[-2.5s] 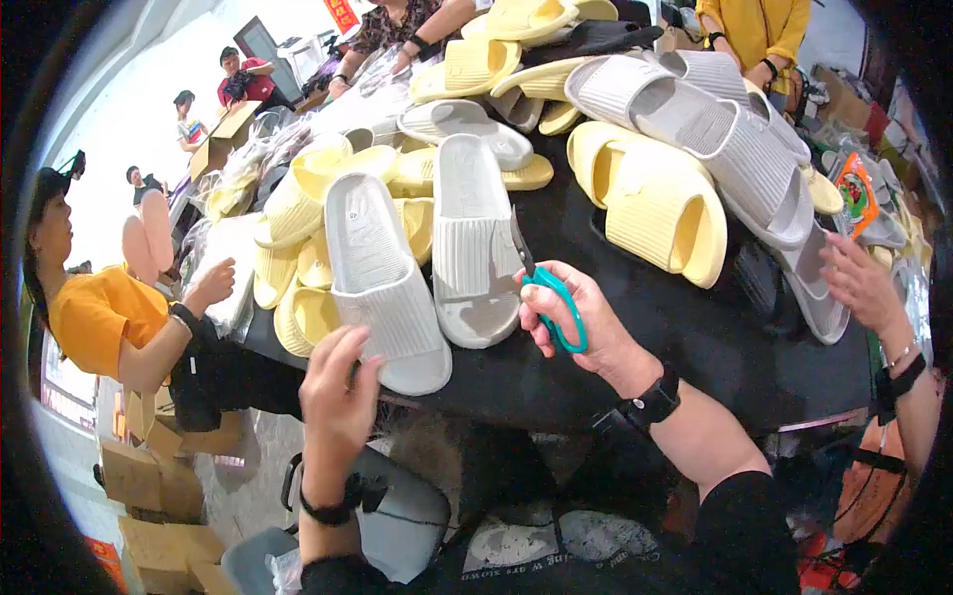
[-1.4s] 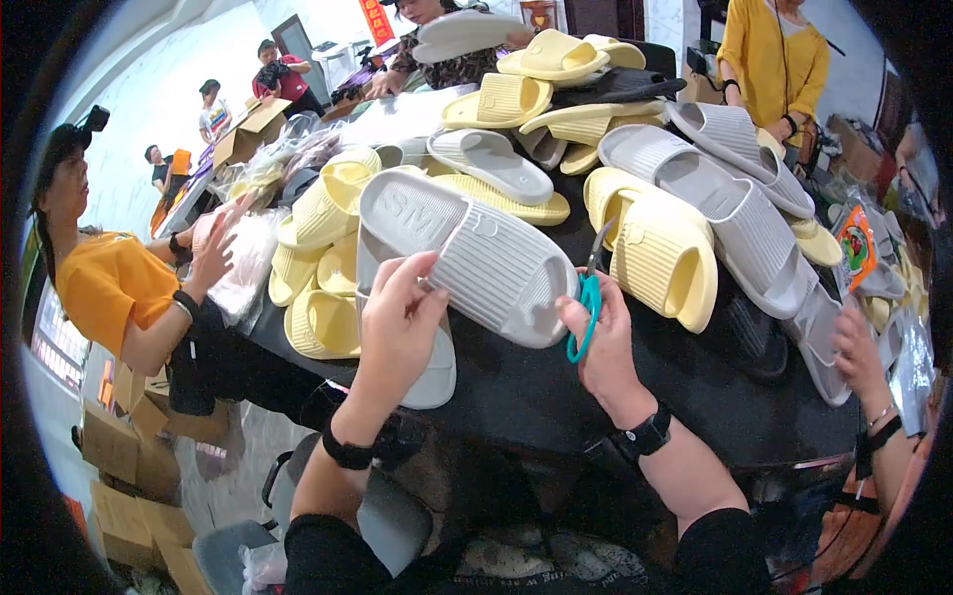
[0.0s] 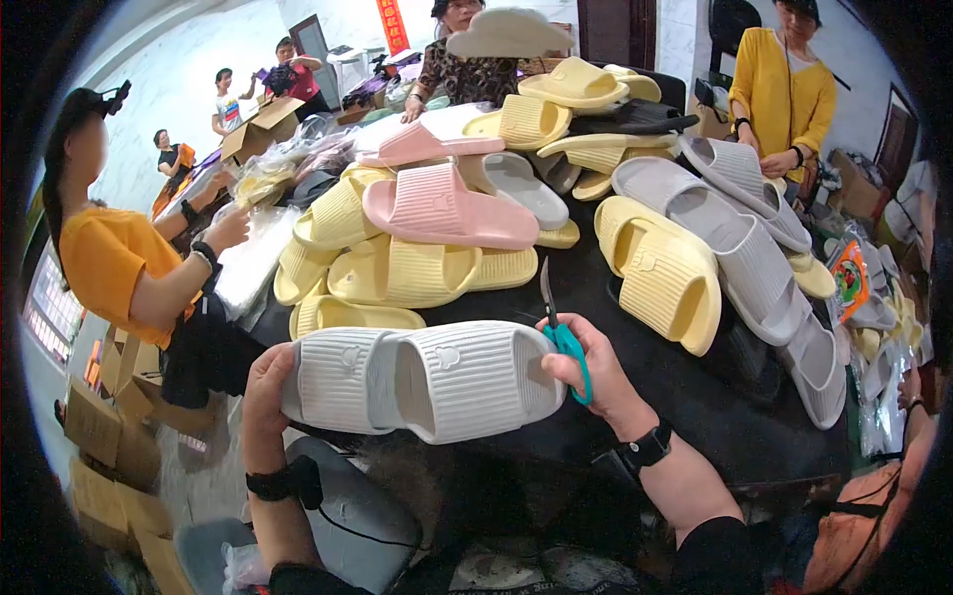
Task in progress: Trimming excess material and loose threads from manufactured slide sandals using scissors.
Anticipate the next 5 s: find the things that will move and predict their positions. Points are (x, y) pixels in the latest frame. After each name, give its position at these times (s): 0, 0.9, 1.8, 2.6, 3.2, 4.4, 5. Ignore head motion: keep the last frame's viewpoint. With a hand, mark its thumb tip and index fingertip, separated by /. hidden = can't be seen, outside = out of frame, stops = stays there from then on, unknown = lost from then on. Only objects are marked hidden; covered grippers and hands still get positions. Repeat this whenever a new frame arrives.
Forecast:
teal-handled scissors: (561, 339) (575, 324) (552, 342) (523, 329) (545, 329) (535, 370) (513, 402)
grey slide sandal: (462, 382) (729, 137) stops
grey slide sandal: (340, 381) (669, 162) (669, 181) stops
left hand: (284, 347)/(302, 347) (588, 122)/(587, 136) (448, 169)/(442, 168) (420, 184)/(425, 171) (405, 127)/(388, 141) (435, 328)/(432, 324) (426, 314)/(434, 316)
right hand: (542, 365)/(539, 331) (564, 314)/(556, 316) (562, 327)/(551, 321) (521, 318)/(518, 319) (534, 321)/(526, 318) (523, 384)/(505, 366) (506, 420)/(487, 405)

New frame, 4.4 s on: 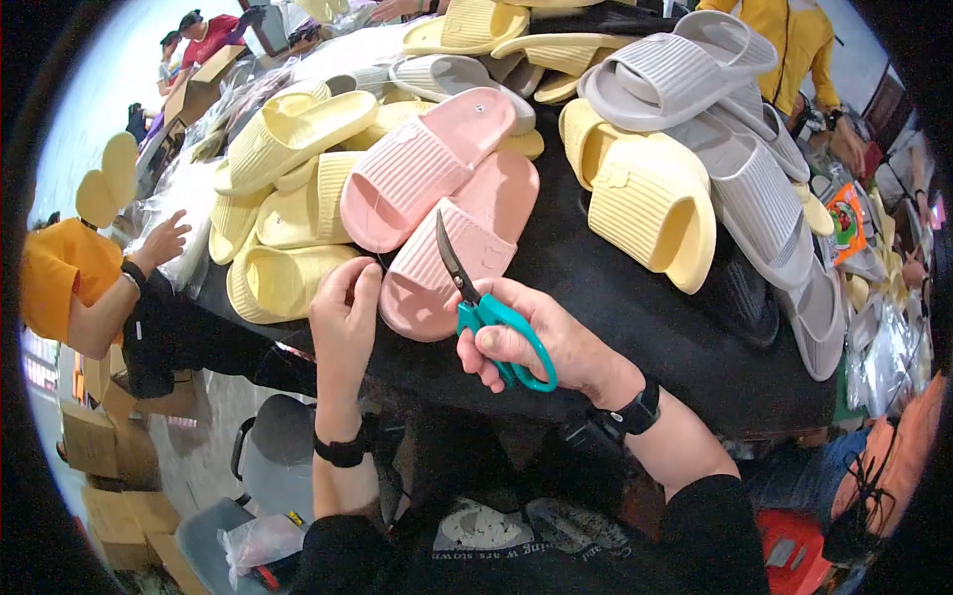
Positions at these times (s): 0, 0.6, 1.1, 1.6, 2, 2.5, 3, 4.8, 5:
teal-handled scissors: (488, 314) (466, 353) (467, 346) (479, 325) (502, 289) (511, 276) (526, 263) (478, 319) (475, 325)
pink slide sandal: (426, 167) (426, 167) (426, 167) (426, 167) (426, 167) (426, 167) (449, 148) (283, 256) (283, 253)
pink slide sandal: (465, 242) (465, 242) (465, 242) (465, 242) (465, 242) (465, 242) (465, 242) (375, 309) (377, 307)
left hand: (369, 268)/(367, 263) (351, 254)/(362, 255) (369, 284)/(383, 285) (294, 328)/(302, 330) (297, 422)/(298, 426) (249, 362)/(237, 331) (431, 264)/(455, 205) (281, 319)/(288, 285) (296, 325)/(296, 283)
right hand: (473, 335)/(452, 309) (457, 378)/(436, 356) (455, 364)/(439, 354) (461, 337)/(446, 331) (486, 300)/(471, 294) (497, 283)/(482, 273) (509, 270)/(496, 253) (466, 354)/(463, 290) (465, 353)/(465, 294)

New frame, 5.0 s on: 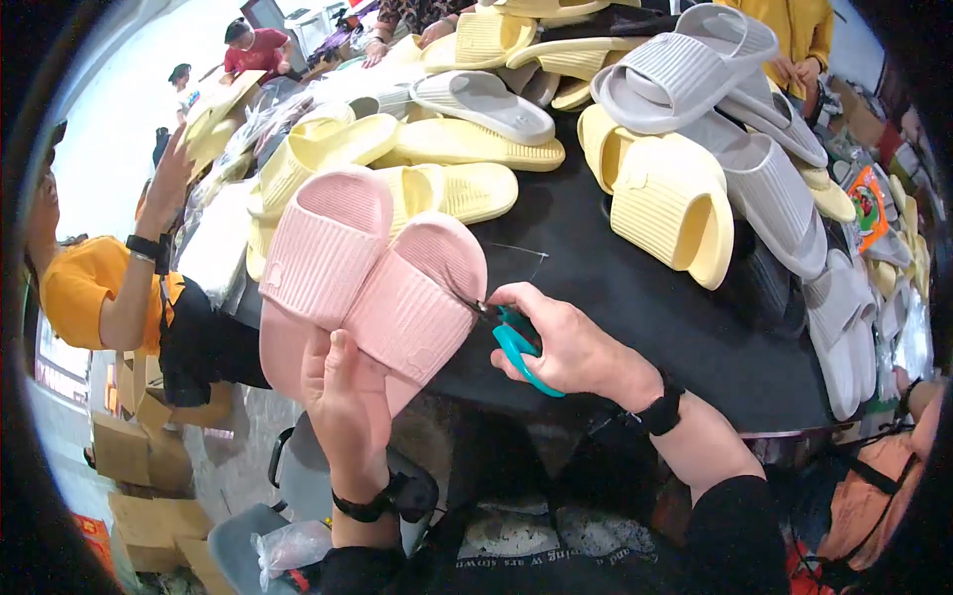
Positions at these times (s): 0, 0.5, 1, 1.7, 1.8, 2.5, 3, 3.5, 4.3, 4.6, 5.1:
teal-handled scissors: (506, 330) (506, 316) (533, 297) (591, 251) (599, 243) (580, 252) (571, 265) (557, 274) (561, 258) (585, 255) (544, 271)
pink slide sandal: (320, 268) (363, 292) (381, 290) (422, 274) (434, 264) (453, 323) (457, 329) (460, 331) (477, 316) (492, 224) (456, 45)
pink slide sandal: (411, 315) (429, 370) (434, 379) (402, 394) (368, 369) (316, 359) (337, 353) (343, 347) (332, 332) (315, 262) (319, 118)
left hand: (335, 334)/(334, 295) (379, 363)/(381, 330) (409, 371)/(412, 362) (407, 393)/(389, 324) (383, 392)/(369, 329) (353, 389)/(360, 367) (342, 385)/(292, 337) (322, 370)/(307, 322) (260, 350)/(278, 340) (236, 282)/(255, 280) (245, 157)/(256, 161)
right hand: (497, 357)/(495, 301) (497, 343)/(502, 294) (507, 322)/(521, 268) (558, 270)/(576, 223) (568, 264)/(583, 217) (557, 281)/(561, 236) (547, 294)/(549, 250) (538, 299)/(537, 261) (544, 263)/(524, 253) (585, 221)/(557, 248) (534, 254)/(526, 272)

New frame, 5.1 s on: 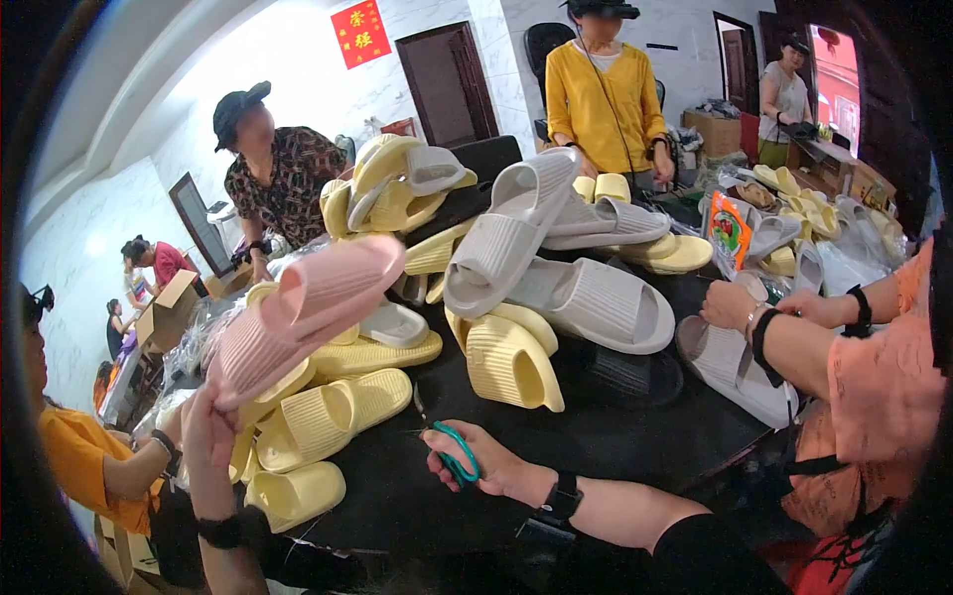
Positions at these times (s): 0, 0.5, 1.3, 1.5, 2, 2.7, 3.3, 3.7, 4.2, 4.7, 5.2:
teal-handled scissors: (442, 439) (444, 437) (446, 436) (448, 434) (451, 434) (451, 437) (440, 455) (428, 508) (431, 527) (429, 521) (430, 507)
pink slide sandal: (335, 286) (489, 144) (510, 151) stops
pink slide sandal: (256, 353) (431, 186) (465, 190) stops
yellow slide sandal: (337, 205) (337, 205) (337, 205) (337, 205) (342, 192) (363, 260) (370, 419) stops
yellow slide sandal: (378, 170) (378, 170) (378, 170) (378, 170) (388, 165) (348, 322) (437, 451) stops
left hand: (209, 379)/(217, 383) (386, 211)/(395, 216) (335, 202)/(321, 176) (349, 200)/(336, 170) (363, 206)/(361, 198) (315, 268)/(316, 277) (345, 508)/(344, 505) (342, 507)/(339, 505) (340, 506)/(334, 504) (347, 514)/(342, 512) (336, 528)/(334, 529)
right hand: (429, 429)/(431, 443) (423, 425)/(426, 440) (430, 425)/(430, 444) (432, 423)/(432, 443) (435, 429)/(428, 438) (448, 451)/(421, 434) (447, 472)/(414, 462) (424, 518)/(408, 519) (422, 536)/(419, 540) (420, 532)/(421, 536) (418, 519)/(418, 521)

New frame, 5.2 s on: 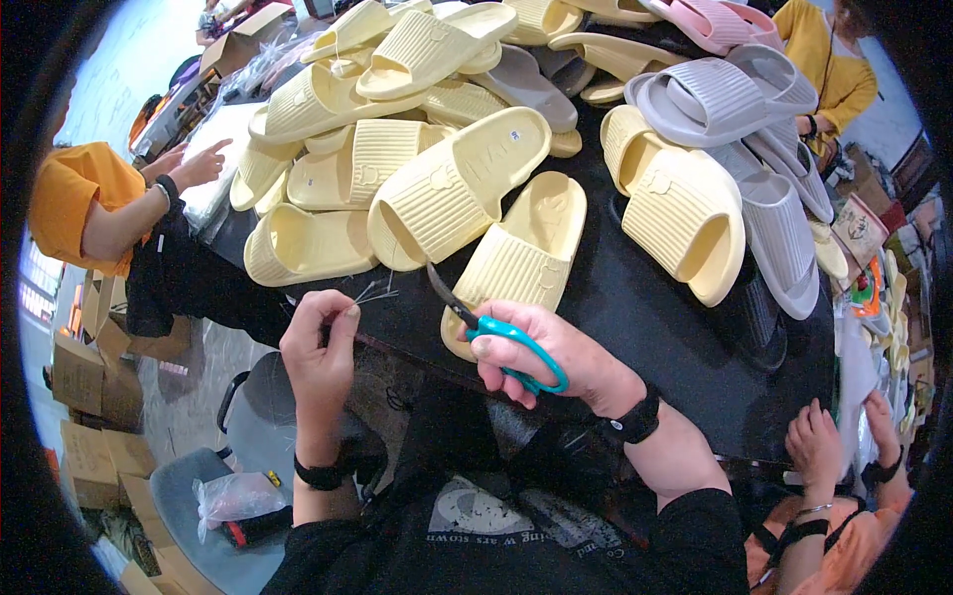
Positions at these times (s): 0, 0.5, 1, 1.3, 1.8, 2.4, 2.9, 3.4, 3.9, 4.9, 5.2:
teal-handled scissors: (494, 333) (501, 314) (528, 284) (543, 270) (554, 257) (558, 258) (569, 255) (560, 263) (508, 301) (501, 306) (494, 324)
yellow slide sandal: (454, 189) (454, 189) (454, 189) (454, 189) (454, 189) (458, 179) (434, 196) (377, 188) (308, 173) (352, 226) (367, 244)
yellow slide sandal: (518, 260) (518, 260) (518, 260) (518, 260) (518, 260) (518, 260) (518, 260) (344, 287) (392, 255) (391, 331) (381, 347)
left hand: (350, 310)/(347, 311) (255, 389)/(257, 380) (391, 314)/(386, 281) (424, 282)/(410, 245) (431, 281)/(440, 278) (492, 264)/(493, 228) (490, 288)/(479, 255) (341, 234)/(339, 215) (313, 276)/(311, 223) (351, 342)/(335, 286) (369, 352)/(358, 297)
right hand: (475, 344)/(464, 343) (487, 326)/(474, 326) (516, 289)/(494, 278) (536, 270)/(514, 262) (544, 259)/(524, 247) (549, 255)/(521, 242) (556, 256)/(535, 242) (542, 269)/(524, 245) (483, 327)/(491, 267) (484, 333)/(492, 282) (477, 346)/(486, 286)

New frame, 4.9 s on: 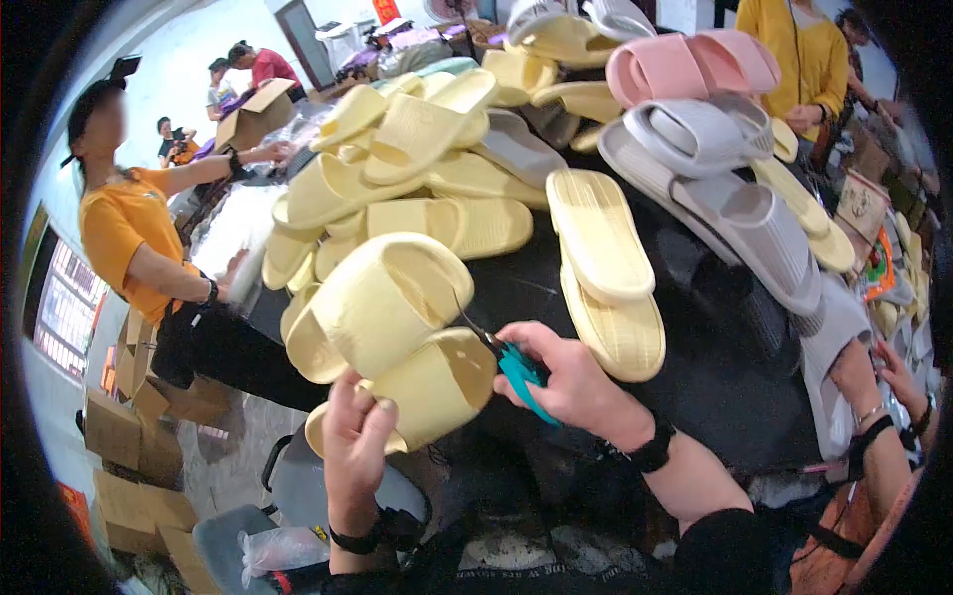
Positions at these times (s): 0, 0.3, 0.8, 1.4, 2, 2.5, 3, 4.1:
teal-handled scissors: (512, 363) (508, 379) (536, 360) (589, 306) (693, 280) (668, 264) (599, 291) (546, 329)
yellow slide sandal: (378, 305) (388, 320) (414, 328) (459, 321) (523, 244) (517, 295) (485, 315) (455, 328)
yellow slide sandal: (420, 393) (412, 407) (434, 418) (457, 415) (397, 345) (379, 339) (375, 333) (366, 331)
left hand: (386, 404)/(368, 358) (401, 412)/(389, 367) (425, 414)/(408, 372) (452, 402)/(444, 365) (400, 403)/(414, 391) (392, 392)/(397, 377) (382, 390)/(388, 370) (696, 446)/outside
right hand: (500, 388)/(502, 343) (495, 400)/(498, 347) (512, 382)/(523, 338) (559, 323)/(573, 280) (673, 270)/(684, 236) (639, 272)/(656, 230) (575, 298)/(589, 269) (529, 338)/(541, 308)

